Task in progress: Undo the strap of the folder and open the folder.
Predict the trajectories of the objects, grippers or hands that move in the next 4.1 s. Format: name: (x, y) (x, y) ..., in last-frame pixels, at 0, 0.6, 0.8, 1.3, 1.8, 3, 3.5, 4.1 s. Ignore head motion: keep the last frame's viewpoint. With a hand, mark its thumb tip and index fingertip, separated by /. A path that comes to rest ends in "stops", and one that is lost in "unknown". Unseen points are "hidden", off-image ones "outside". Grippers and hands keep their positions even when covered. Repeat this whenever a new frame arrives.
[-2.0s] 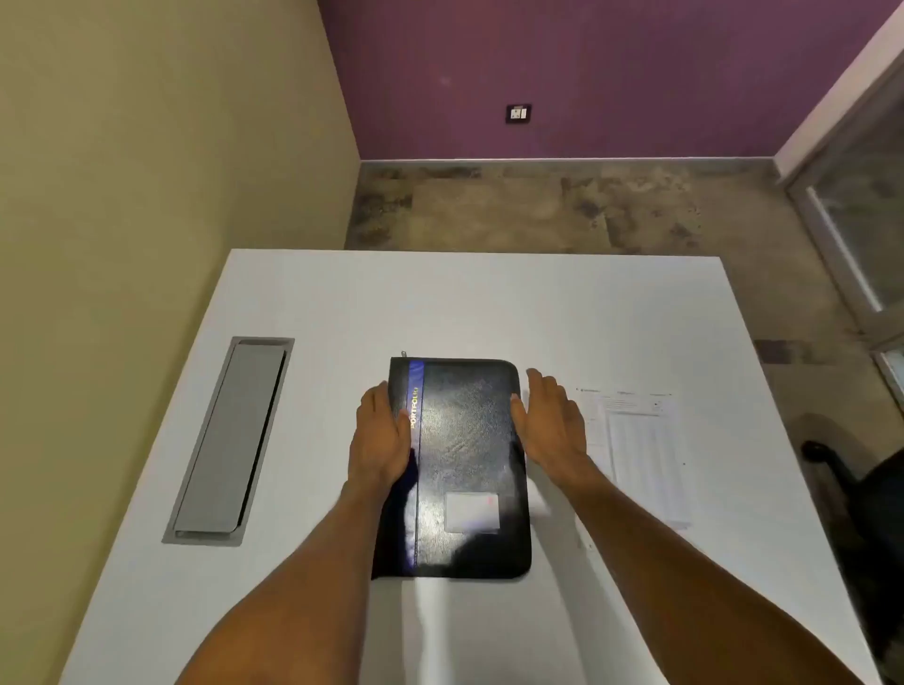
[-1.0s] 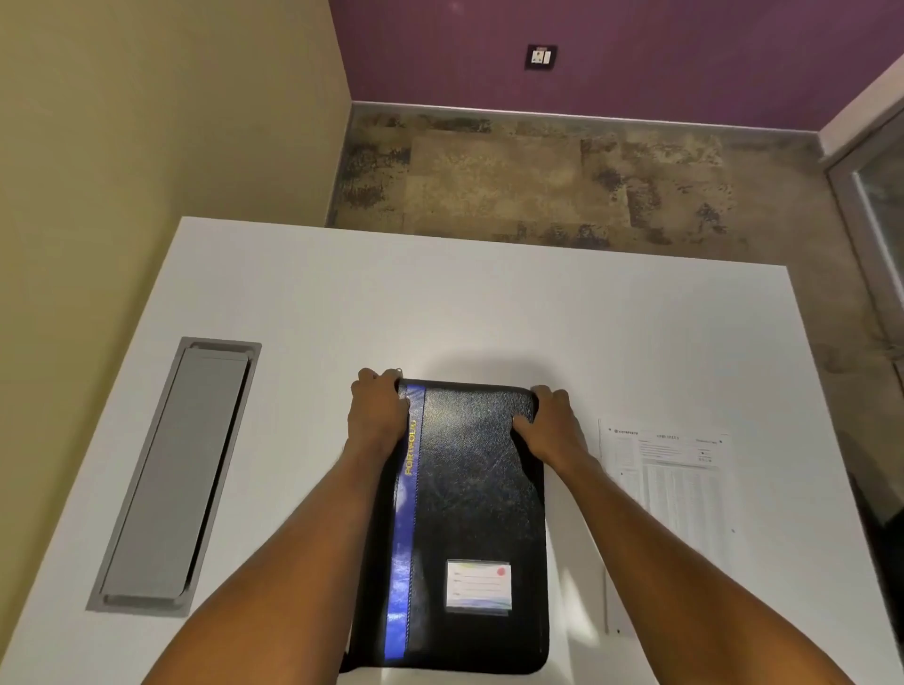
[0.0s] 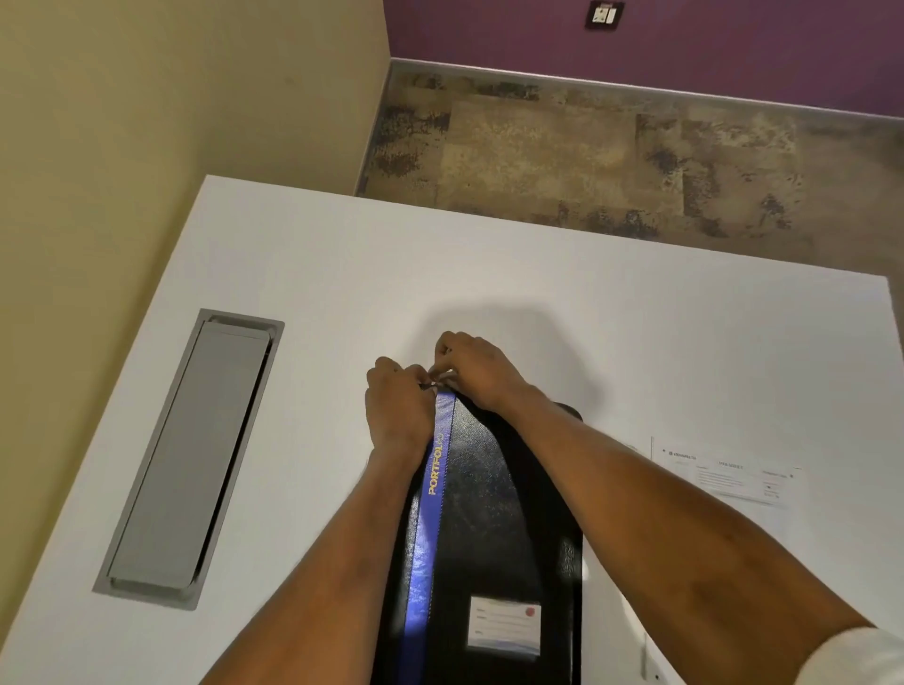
left hand: (426, 386)/(426, 385) (427, 385)/(429, 390) (425, 385)/(433, 386) (419, 387)/(431, 392) (416, 391)/(430, 393) (551, 409)/(542, 408) stops
right hand: (440, 379)/(430, 376) (445, 379)/(441, 377) (438, 374)/(429, 374) (461, 381)/(459, 386) (558, 397)/(555, 402) (605, 456)/(597, 460) (605, 562)/(598, 557) outside

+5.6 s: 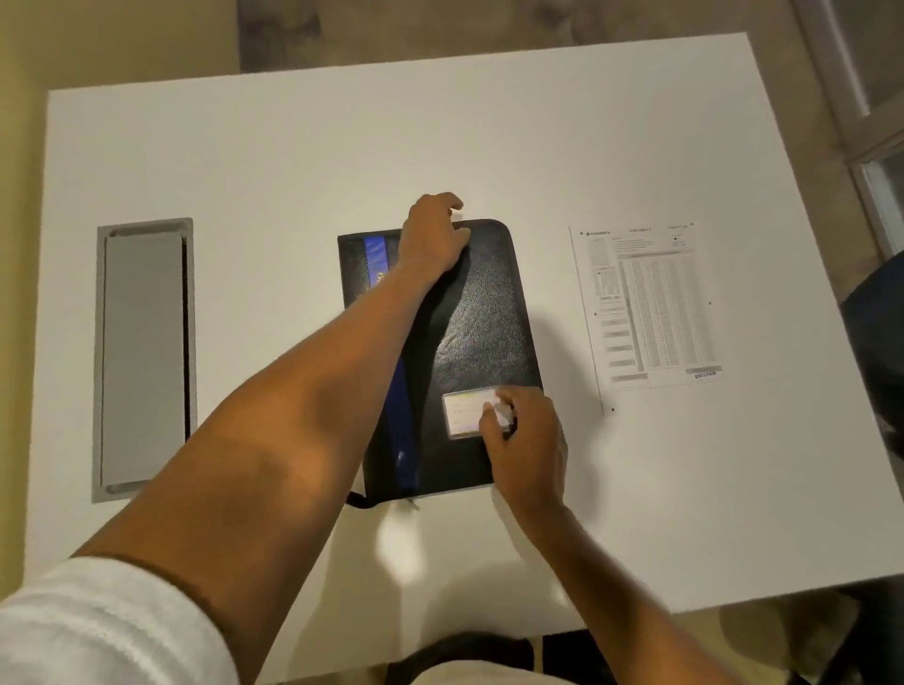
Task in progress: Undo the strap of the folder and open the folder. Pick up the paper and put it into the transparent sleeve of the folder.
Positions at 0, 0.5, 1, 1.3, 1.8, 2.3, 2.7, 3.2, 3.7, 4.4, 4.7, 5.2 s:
black zippered portfolio folder: (445, 359) (444, 361) (438, 358) (424, 368) (403, 369) (347, 378) (358, 378) (374, 380) stops
left hand: (459, 233)/(455, 209) (388, 355)/(355, 338) (384, 348)/(365, 351) (421, 281)/(381, 257) (327, 326)/(320, 290) (122, 376)/(107, 352) (158, 397)/(145, 384) (250, 451)/(208, 424) (256, 447)/(203, 423) (516, 369)/(476, 336) (611, 342)/(577, 312) (637, 329)/(605, 311)
right hand: (486, 406)/(500, 393) (513, 382)/(534, 372) (499, 364)/(517, 346) (422, 392)/(427, 355) (479, 428)/(488, 379) (504, 452)/(500, 396) (532, 445)/(519, 392) (543, 451)/(527, 395) (551, 460)/(546, 400) (671, 376)/(688, 321) (716, 333)/(736, 293) (716, 308)/(728, 289)

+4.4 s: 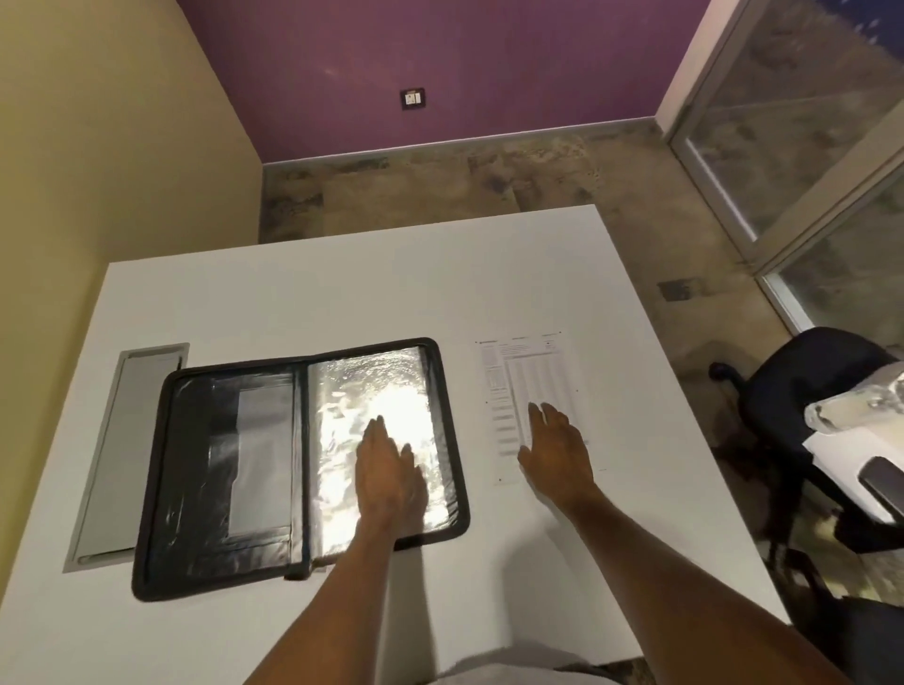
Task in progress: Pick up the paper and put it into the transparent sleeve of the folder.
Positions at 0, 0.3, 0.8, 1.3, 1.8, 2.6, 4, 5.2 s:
printed paper sheet: (534, 403) (534, 403) (534, 403) (530, 400) (532, 403) (544, 367) (537, 373) (411, 348)
left hand: (402, 443)/(376, 419) (481, 421)/(459, 400) (509, 411)/(488, 399) (502, 394)/(474, 398) (491, 404)/(492, 393) (527, 359)/(516, 338) (523, 386)/(510, 360) (319, 360)/(321, 358)
right hand: (524, 445)/(536, 403) (562, 411)/(578, 381) (573, 393)/(587, 379) (571, 395)/(585, 376) (574, 395)/(585, 376) (574, 351)/(572, 339) (565, 370)/(563, 352) (427, 337)/(428, 334)

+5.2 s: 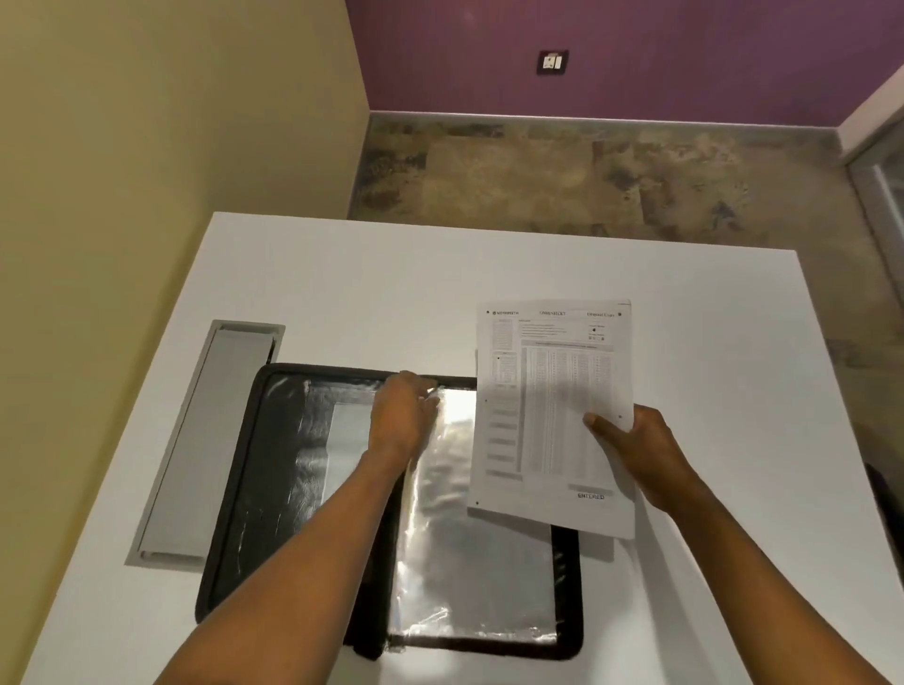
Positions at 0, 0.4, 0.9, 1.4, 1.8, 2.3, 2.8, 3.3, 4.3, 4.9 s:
printed paper sheet: (554, 412) (557, 393) (555, 299) (478, 291) (463, 291) (458, 304) (456, 310) (463, 323) (471, 333) (474, 345)
left hand: (433, 393)/(433, 387) (431, 396)/(435, 399) (436, 400)/(441, 406) (441, 404)/(441, 401) (442, 404)/(441, 403) (469, 408)/(464, 403) (523, 396)/(520, 393) (530, 438)/(536, 421) (541, 414)/(541, 404) (545, 412)/(548, 406)
right hand: (586, 412)/(587, 406) (590, 396)/(591, 387) (586, 316)/(591, 302) (511, 290)/(508, 279) (497, 290)/(492, 280) (485, 307)/(482, 299) (480, 309)/(477, 302) (484, 316)/(483, 310) (488, 326)/(492, 326) (491, 328)/(509, 339)

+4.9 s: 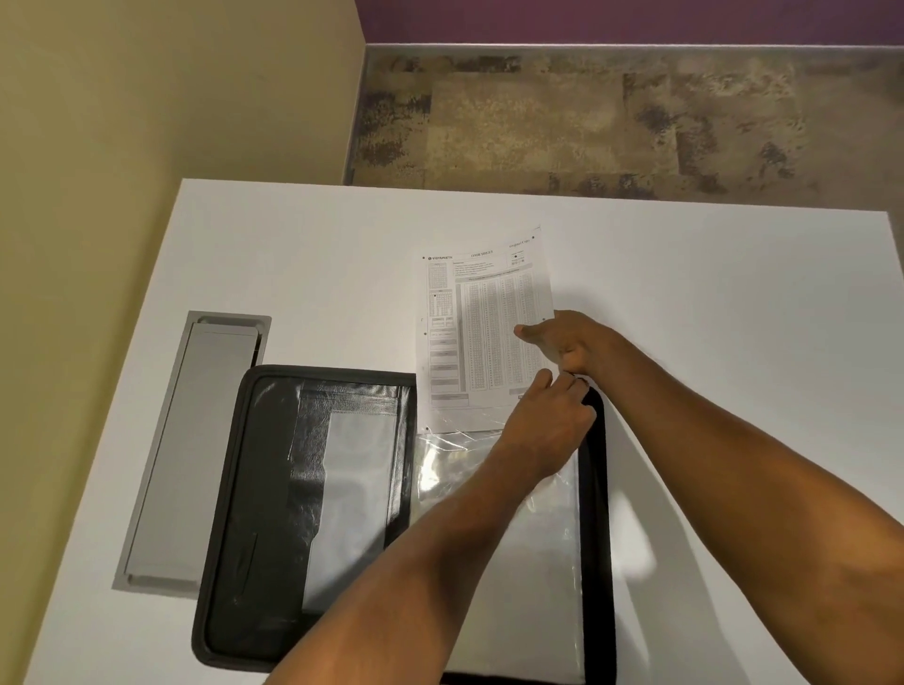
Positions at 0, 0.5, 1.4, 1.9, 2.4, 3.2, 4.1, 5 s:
printed paper sheet: (490, 336) (491, 343) (496, 384) (493, 429) (503, 496) (499, 517) (495, 525) (496, 544)
left hand: (575, 422)/(578, 414) (569, 395)/(566, 407) (571, 389)/(571, 398) (565, 394)/(571, 398) (570, 404)/(575, 412) (534, 416)/(538, 397) (463, 403)/(462, 404) (452, 399)/(455, 409)
right hand: (510, 319)/(530, 327) (530, 332)/(526, 331) (561, 325)/(559, 322) (548, 332)/(540, 328) (570, 382)/(548, 385) (562, 413)/(561, 412) stops

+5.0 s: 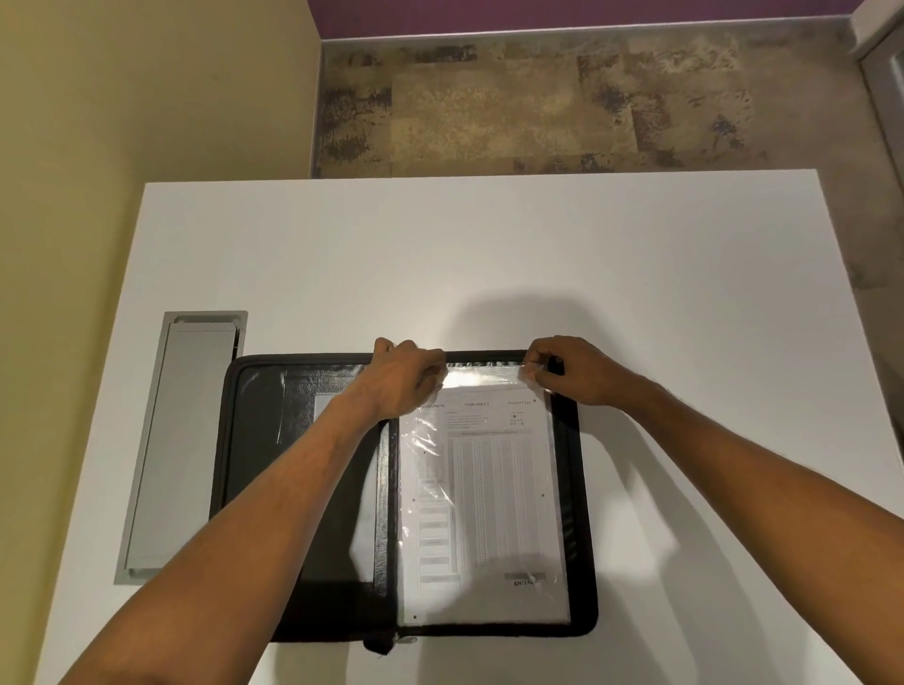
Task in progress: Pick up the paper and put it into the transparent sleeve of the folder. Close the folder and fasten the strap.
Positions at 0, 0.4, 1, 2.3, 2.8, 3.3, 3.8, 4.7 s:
black zippered portfolio folder: (393, 490) (393, 490) (393, 490) (393, 490) (393, 490) (393, 490) (396, 493) (454, 543)
printed paper sheet: (480, 503) (481, 504) (478, 513) (494, 520) stops
left hand: (428, 372)/(432, 381) (431, 373)/(437, 378) (437, 372)/(436, 376) (518, 516)/(527, 441) (479, 534)/(489, 473) (253, 519)/(218, 494) (244, 525)/(222, 522) (314, 549)/(318, 524)
right hand: (529, 372)/(530, 379) (522, 382)/(520, 380) (535, 390)/(538, 387) (567, 453)/(568, 442) (527, 581)/(542, 519) (542, 621)/(557, 557) (563, 630)/(565, 561) (636, 662)/(626, 590)

